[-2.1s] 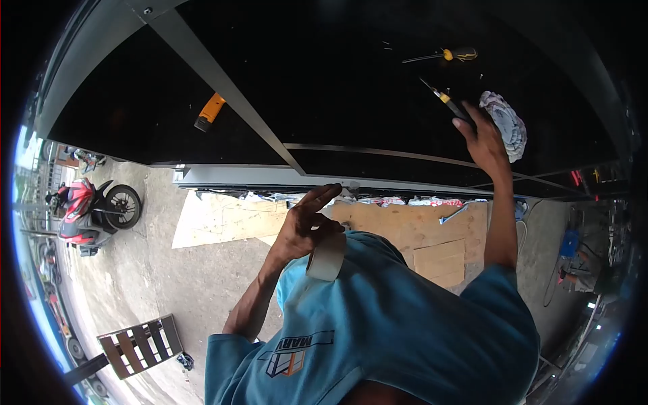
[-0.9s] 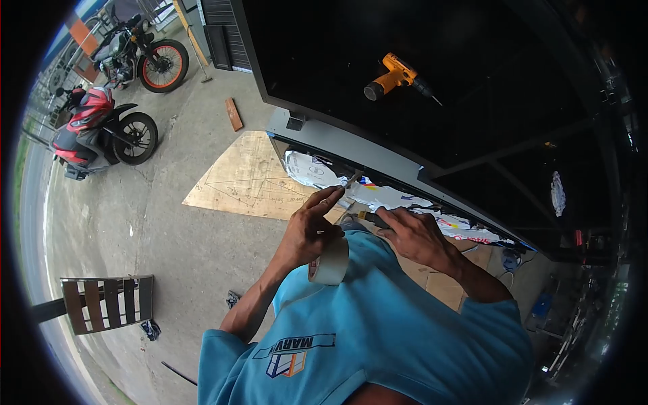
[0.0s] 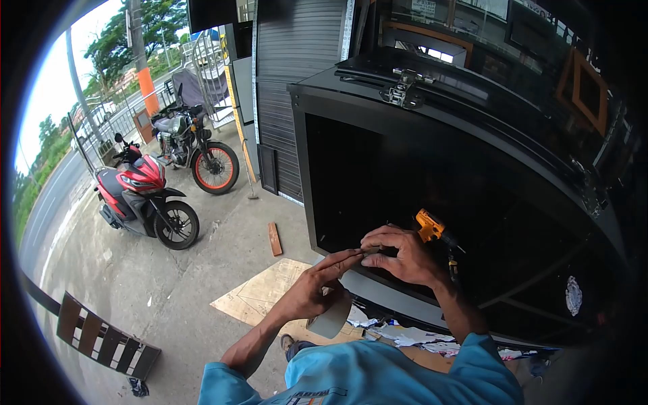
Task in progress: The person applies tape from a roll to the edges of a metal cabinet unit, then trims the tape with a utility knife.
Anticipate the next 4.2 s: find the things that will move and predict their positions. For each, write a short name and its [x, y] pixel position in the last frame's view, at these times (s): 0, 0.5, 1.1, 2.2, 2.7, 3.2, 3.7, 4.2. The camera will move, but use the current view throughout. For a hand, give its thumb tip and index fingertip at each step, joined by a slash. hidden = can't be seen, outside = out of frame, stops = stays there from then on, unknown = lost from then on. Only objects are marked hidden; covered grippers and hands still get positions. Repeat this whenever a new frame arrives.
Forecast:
roll of clear tape: [330, 316] [234, 192] [250, 148] [261, 147] [263, 147] [266, 145] [272, 144] hidden
piece of clear tape: [371, 250] [290, 147] [306, 127] [310, 97] [310, 97] [311, 95] [318, 95] [322, 97]
left hand: [337, 293]/[360, 254] [253, 169]/[277, 131] [265, 123]/[301, 100] [271, 127]/[309, 110] [272, 125]/[310, 109] [275, 122]/[312, 107] [278, 121]/[314, 108] [284, 126]/[312, 107]
right hand: [364, 266]/[363, 246] [297, 141]/[309, 137] [310, 121]/[322, 122] [313, 101]/[320, 93] [313, 100]/[318, 92] [314, 98]/[320, 92] [321, 83]/[328, 81] [328, 84]/[337, 85]

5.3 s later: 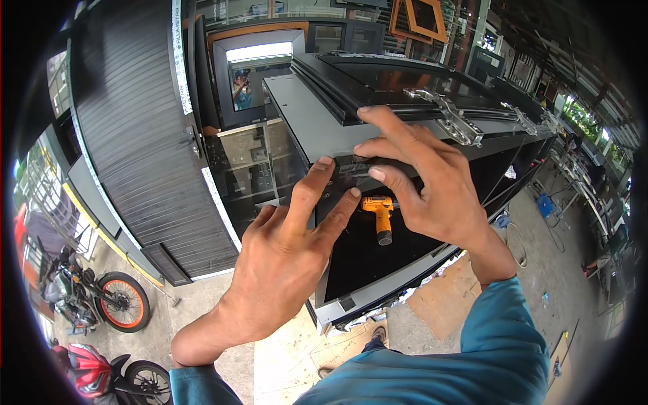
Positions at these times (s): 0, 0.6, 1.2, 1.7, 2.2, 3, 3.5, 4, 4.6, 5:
roll of clear tape: hidden [318, 273] [317, 266] [318, 270] [311, 281] [308, 281] [245, 375] [284, 397] [398, 390] [455, 373]
piece of clear tape: [353, 168] [356, 167] hidden hidden hidden [340, 167] [340, 167] hidden hidden hidden
left hand: [294, 244]/[347, 198] [295, 245]/[335, 214] [291, 247]/[317, 234] [292, 249]/[315, 238] [299, 246]/[314, 241] [290, 243]/[319, 237] [229, 363]/[214, 350] [267, 388]/[252, 378] [400, 373]/[399, 356] [469, 361]/[467, 354]
right hand: [379, 170]/[367, 113] [373, 180]/[369, 106] [357, 166]/[329, 120] [373, 175]/[341, 143] [359, 177]/[310, 142] [367, 174]/[358, 116] [366, 180]/[369, 98] [352, 221]/[355, 193] [454, 392]/[458, 389] [467, 393]/[466, 394]

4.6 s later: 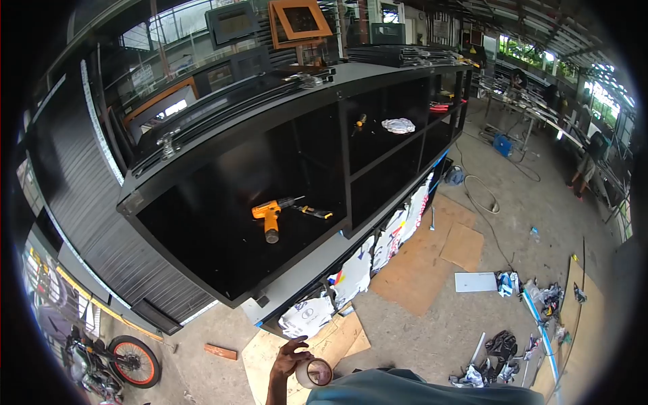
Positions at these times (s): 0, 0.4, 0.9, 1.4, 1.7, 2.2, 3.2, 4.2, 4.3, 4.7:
roll of clear tape: [315, 374] [392, 351] [411, 297] [403, 302] [418, 300] [434, 296] [382, 303] [381, 237] [391, 228] [425, 221]
left hand: [309, 356]/[306, 339] [402, 335]/[407, 328] [415, 282]/[415, 277] [388, 289]/[383, 284] [401, 292]/[394, 287] [418, 288]/[408, 283] [362, 286]/[361, 281] [370, 223]/[362, 213] [378, 215]/[371, 205] [411, 216]/[404, 199]
right hand: [428, 368]/[435, 363] [448, 366]/[449, 367] [457, 316]/[457, 319] [369, 91]/[365, 86] [351, 86]/[346, 81] [338, 89]/[331, 86] [331, 98]/[328, 88] [378, 146]/[376, 142] [389, 191]/[381, 196] [413, 216]/[400, 213]

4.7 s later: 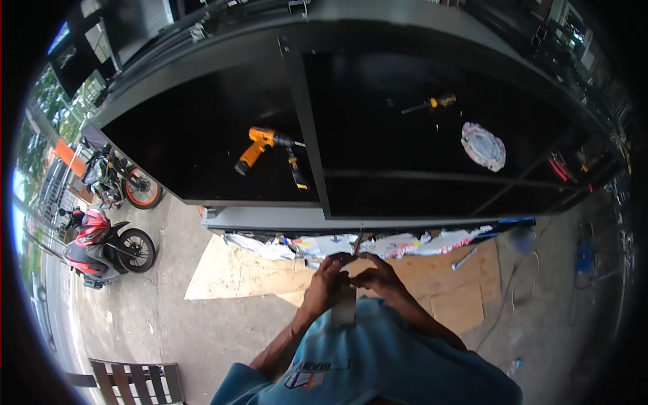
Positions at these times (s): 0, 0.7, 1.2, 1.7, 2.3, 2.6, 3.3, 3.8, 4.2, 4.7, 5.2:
roll of clear tape: [344, 305] [336, 299] [266, 288] [241, 278] [244, 280] [254, 281] [235, 266] [234, 199] [260, 187] [253, 162] [258, 156]
black and yellow utility knife: [296, 169] [296, 169] [296, 169] [296, 169] [285, 227] [283, 270] [284, 243] [301, 156] stops
left hand: [344, 282]/[354, 258] [346, 284]/[338, 240] [270, 271]/[270, 230] [244, 261]/[250, 241] [245, 260]/[250, 239] [254, 266]/[265, 242] [233, 247]/[236, 222] [224, 186]/[221, 170] [249, 171]/[246, 156] [239, 147]/[237, 135] [247, 143]/[240, 134]
right hand: [355, 281]/[354, 260] [350, 269]/[351, 266] [283, 233]/[287, 231] [255, 214]/[257, 200] [286, 228]/[282, 228] [282, 280]/[289, 264] [283, 252]/[284, 235] [238, 205]/[250, 192] [258, 204]/[264, 194] [251, 164]/[262, 164] [250, 150]/[265, 148]

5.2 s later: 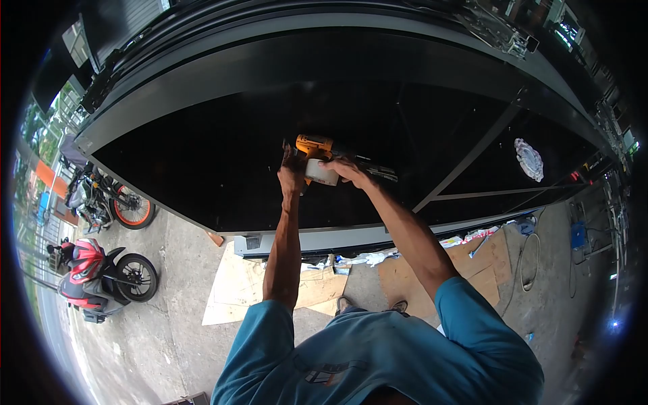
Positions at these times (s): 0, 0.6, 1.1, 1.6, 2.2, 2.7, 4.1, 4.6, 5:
roll of clear tape: [321, 172] [336, 179] stops
piece of clear tape: hidden hidden [480, 215] [572, 128] [551, 90] [571, 62] [571, 117] [533, 79] [539, 74]
left hand: [303, 156]/[291, 144] [320, 211]/[311, 191] [459, 247]/[476, 242] [522, 110]/[524, 94] [465, 93]/[497, 61] [458, 94]/[498, 65] [434, 86]/[465, 44] [511, 76]/[483, 2] [506, 41]/[494, 10]
right hand: [318, 166]/[326, 162] [360, 209]/[361, 185] [491, 219]/[480, 201] [584, 120]/[574, 103] [567, 74]/[547, 56] [584, 66]/[565, 46] [589, 107]/[573, 92] [555, 65]/[539, 56] [554, 63]/[541, 56]

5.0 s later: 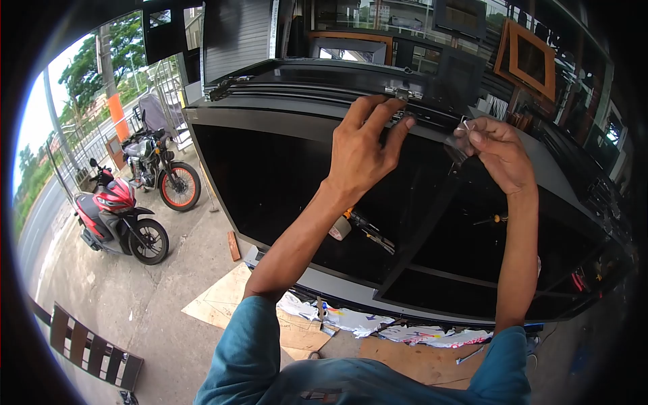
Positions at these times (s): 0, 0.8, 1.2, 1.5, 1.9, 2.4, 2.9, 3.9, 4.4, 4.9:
piece of clear tape: [460, 145] [450, 146] [431, 158] [428, 155] [437, 152] [420, 148] [415, 148] [412, 142] [418, 136] [422, 130]
left hand: [411, 122]/[404, 104] [409, 123]/[399, 102] [404, 171]/[378, 143] [399, 159]/[382, 151] [400, 153]/[402, 128] [416, 162]/[390, 126] [414, 163]/[392, 127] [415, 161]/[389, 125] [414, 160]/[394, 124] [408, 142]/[406, 115]
right hand: [474, 134]/[464, 131] [463, 135]/[454, 134] [437, 145]/[435, 137] [433, 143]/[434, 138] [445, 143]/[446, 137] [428, 143]/[432, 139] [425, 145]/[429, 143] [426, 142]/[429, 142] [425, 128]/[427, 123] [422, 123]/[424, 114]

